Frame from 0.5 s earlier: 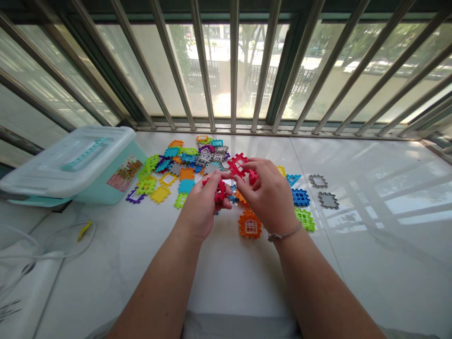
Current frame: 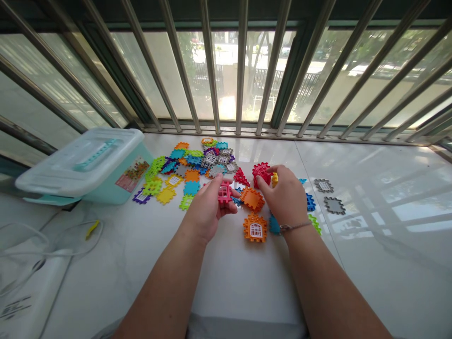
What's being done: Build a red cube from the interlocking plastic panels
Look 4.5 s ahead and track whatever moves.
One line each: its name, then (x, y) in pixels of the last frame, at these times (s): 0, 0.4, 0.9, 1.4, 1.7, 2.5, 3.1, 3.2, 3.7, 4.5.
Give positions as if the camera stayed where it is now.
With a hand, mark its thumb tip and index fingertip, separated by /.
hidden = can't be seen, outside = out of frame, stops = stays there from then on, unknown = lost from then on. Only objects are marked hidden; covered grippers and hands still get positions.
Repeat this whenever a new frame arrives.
bunch of red interlocking panels: (225, 193) (229, 196) (232, 198) (234, 200) (236, 202) (235, 201) (234, 199) (234, 199) (233, 198) (230, 197)
left hand: (225, 170)/(230, 182) (230, 173)/(236, 185) (235, 174)/(240, 189) (237, 175)/(243, 191) (238, 177)/(245, 192) (233, 179)/(245, 188) (229, 177)/(243, 189) (230, 176)/(243, 189) (230, 176)/(242, 187) (222, 176)/(234, 182)
right hand: (259, 177)/(267, 173) (258, 179)/(264, 173) (257, 179)/(264, 172) (257, 177)/(261, 173) (255, 176)/(257, 174) (242, 184)/(240, 183) (238, 188)/(236, 188) (238, 188)/(236, 188) (230, 194)/(230, 191) (220, 210)/(224, 187)

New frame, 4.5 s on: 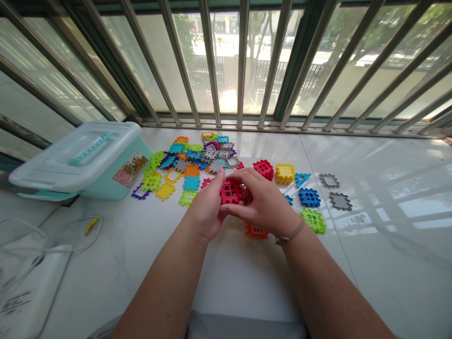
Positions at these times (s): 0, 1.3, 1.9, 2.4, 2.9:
right hand: (221, 206)/(225, 182) (226, 198)/(224, 178) stops

